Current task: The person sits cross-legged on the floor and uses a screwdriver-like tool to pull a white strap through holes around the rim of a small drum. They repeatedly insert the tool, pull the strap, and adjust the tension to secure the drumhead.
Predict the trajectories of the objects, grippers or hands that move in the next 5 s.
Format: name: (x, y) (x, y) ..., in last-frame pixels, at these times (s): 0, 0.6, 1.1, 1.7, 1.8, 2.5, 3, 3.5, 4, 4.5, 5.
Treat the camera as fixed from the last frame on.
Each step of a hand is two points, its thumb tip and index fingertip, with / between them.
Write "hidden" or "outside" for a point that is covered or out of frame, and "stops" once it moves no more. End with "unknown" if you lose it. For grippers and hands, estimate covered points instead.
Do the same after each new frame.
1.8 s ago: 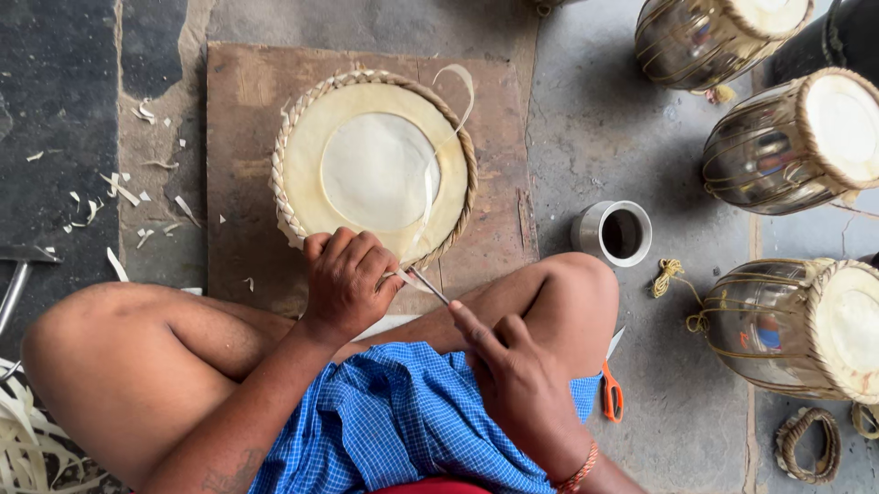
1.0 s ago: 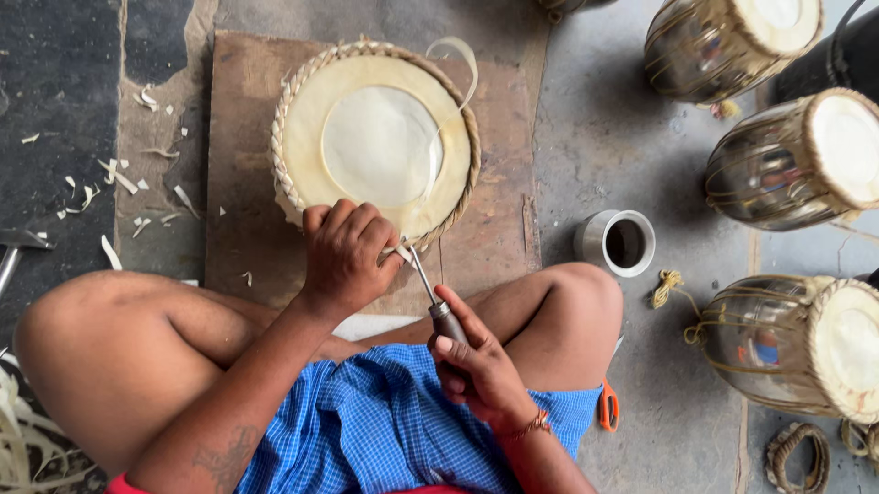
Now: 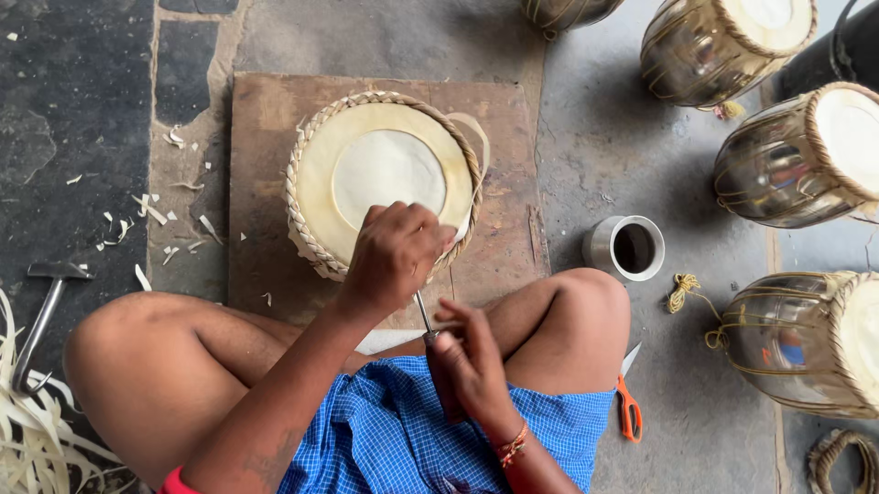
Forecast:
small metal drum with braided rim: (385, 182) (369, 182) (398, 196) (398, 196) (398, 196) (398, 196) (387, 195) (383, 192) (383, 191) (384, 188) (377, 189)
wooden-handled awl: (434, 347) (434, 354) (434, 354) (434, 354) (434, 354) (434, 353) (430, 346) (433, 347) (433, 348) (431, 349) (452, 378)
white rawhide strap: (482, 172) (429, 319) (385, 231) (449, 235) (432, 234) (418, 184) (433, 190) (443, 197) (445, 196) (473, 221) (463, 232)
left hand: (445, 241)/(453, 229) (392, 232)/(394, 219) (418, 290)/(427, 288) (460, 337)/(457, 320) (468, 358)/(460, 330) (394, 268)/(376, 273) (390, 266)/(377, 268) (389, 268)/(376, 268) (395, 270)/(383, 266) (415, 279)/(406, 279) (412, 272)/(399, 271)
right hand: (442, 334)/(446, 301) (489, 383)/(471, 383) (454, 361)/(440, 351) (462, 353)/(453, 347) (465, 350)/(452, 342) (431, 345)/(445, 307) (424, 354)/(404, 344) (425, 355)/(405, 345) (425, 353)/(406, 341) (421, 354)/(408, 340) (467, 422)/(459, 378)

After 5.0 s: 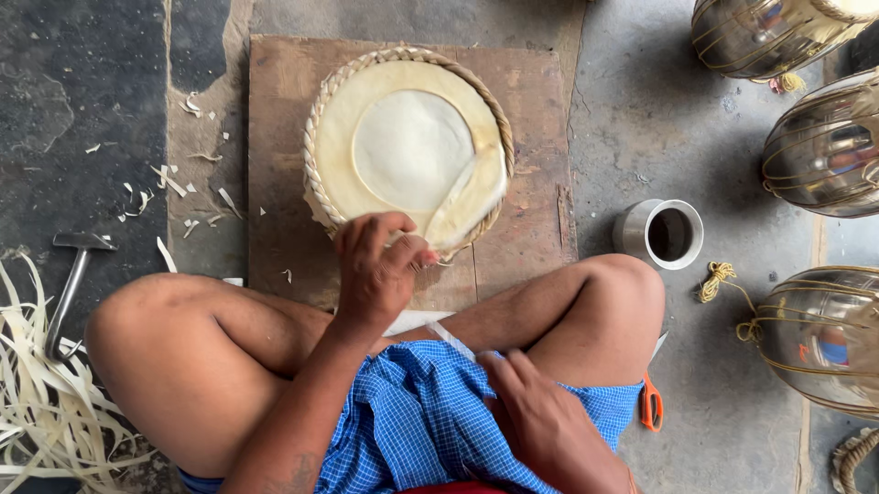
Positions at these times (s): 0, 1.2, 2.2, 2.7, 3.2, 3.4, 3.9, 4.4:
small metal drum with braided rim: (409, 154) (414, 148) (421, 163) (428, 211) (427, 187) (425, 180) (424, 173) (421, 162)
wooden-handled awl: (471, 357) (467, 364) (467, 364) (475, 353) (508, 231) (512, 223) (513, 213) (494, 207)
white rawhide strap: (492, 206) (481, 311) (705, 89) (456, 101) stops
left hand: (437, 245)/(424, 244) (410, 274)/(429, 257) (407, 264)/(418, 260) (454, 146)/(434, 152) (463, 137)/(451, 135) (475, 150)/(451, 130) (488, 170)/(448, 134) (484, 165)/(444, 134)
right hand: (484, 403)/(478, 357) (524, 352)/(522, 358) (648, 274)/(615, 274) (478, 381)/(475, 346) (514, 269)/(525, 220) (516, 267)/(528, 217) (524, 268)/(521, 211) (488, 244)/(506, 201)

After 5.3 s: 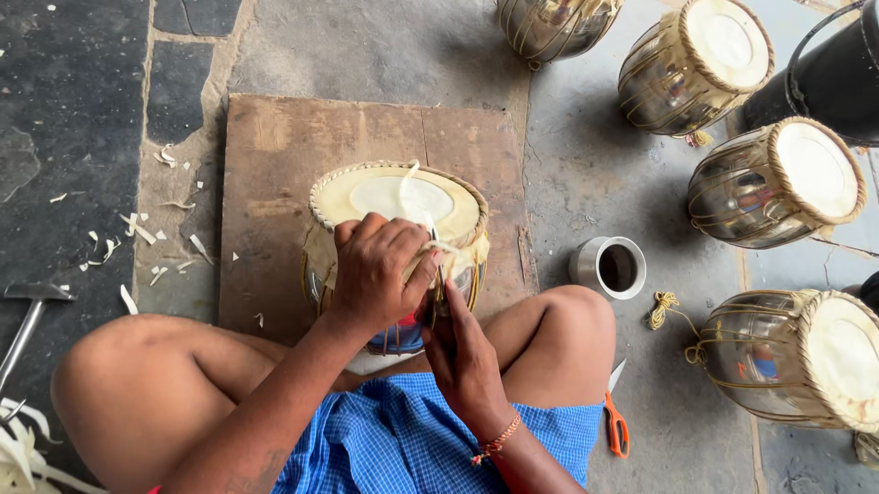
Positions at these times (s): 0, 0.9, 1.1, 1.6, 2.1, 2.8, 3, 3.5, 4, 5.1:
small metal drum with braided rim: (397, 247) (401, 274) (404, 272) (401, 267) (407, 261) (411, 273) (413, 276) (437, 256) (405, 269) (402, 269)
wooden-handled awl: (439, 299) (448, 373) (448, 373) (448, 373) (448, 373) (461, 367) (462, 362) (480, 348) (455, 350) (454, 361)
white rawhide strap: (408, 192) (410, 220) (410, 222) (414, 218) (424, 212) (421, 220) (424, 222) (452, 208) (419, 207) (418, 206)
left hand: (441, 254)/(427, 238) (454, 316)/(454, 308) (472, 324)/(450, 312) (477, 314)/(464, 305) (482, 315)/(468, 302) (475, 315)/(462, 304) (467, 318)/(456, 307) (493, 297)/(480, 288) (444, 291)/(434, 289) (444, 291)/(431, 291)
right hand: (426, 333)/(452, 280) (473, 326)/(476, 325) (476, 333)/(475, 325) (316, 436)/(291, 392) (348, 454)/(347, 414) (465, 367)/(476, 350) (452, 379)/(473, 345) (464, 370)/(487, 345) (442, 379)/(459, 348) (469, 325)/(475, 303)

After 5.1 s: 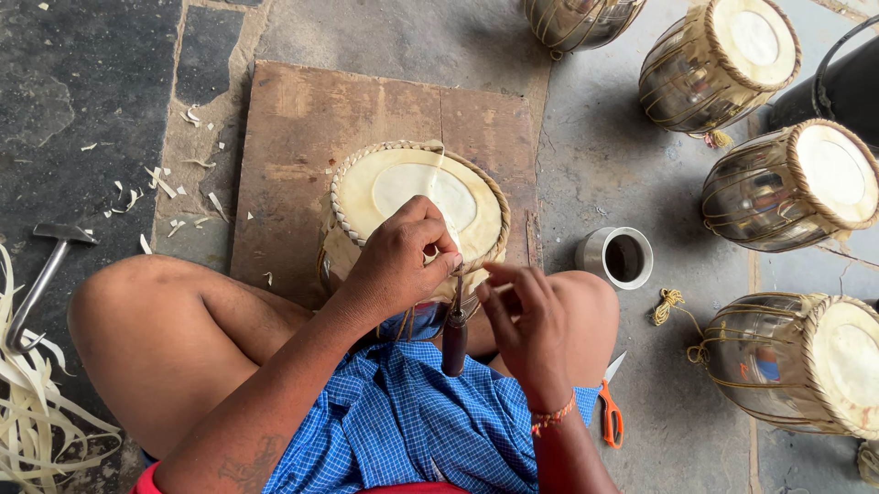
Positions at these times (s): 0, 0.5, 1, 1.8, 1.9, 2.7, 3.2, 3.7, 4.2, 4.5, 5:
small metal drum with braided rim: (415, 233) (422, 232) (406, 222) (417, 212) (420, 221) (412, 212) (413, 204) (412, 205) (418, 206) (414, 208) (430, 229)
wooden-handled awl: (456, 329) (456, 329) (454, 278) (496, 249) (484, 239) (487, 271) (483, 255) (467, 243) (469, 219) (456, 245) (477, 328)
white rawhide strap: (435, 176) (448, 193) (428, 153) (446, 129) stops
left hand: (454, 259)/(442, 257) (461, 287)/(462, 256) (442, 225)/(439, 192) (448, 215)/(444, 197) (454, 229)/(453, 210) (448, 204)/(434, 175) (464, 211)/(435, 174) (462, 198)/(425, 174) (459, 191)/(428, 175) (444, 186)/(424, 182) (462, 243)/(463, 231)
right hand: (477, 294)/(484, 274) (488, 275)/(494, 271) (440, 324)/(453, 282) (472, 262)/(484, 253) (462, 243)/(478, 234) (482, 306)/(499, 264) (478, 290)/(492, 247) (462, 272)/(470, 241) (467, 246)/(479, 214) (445, 282)/(445, 237) (507, 308)/(493, 280)

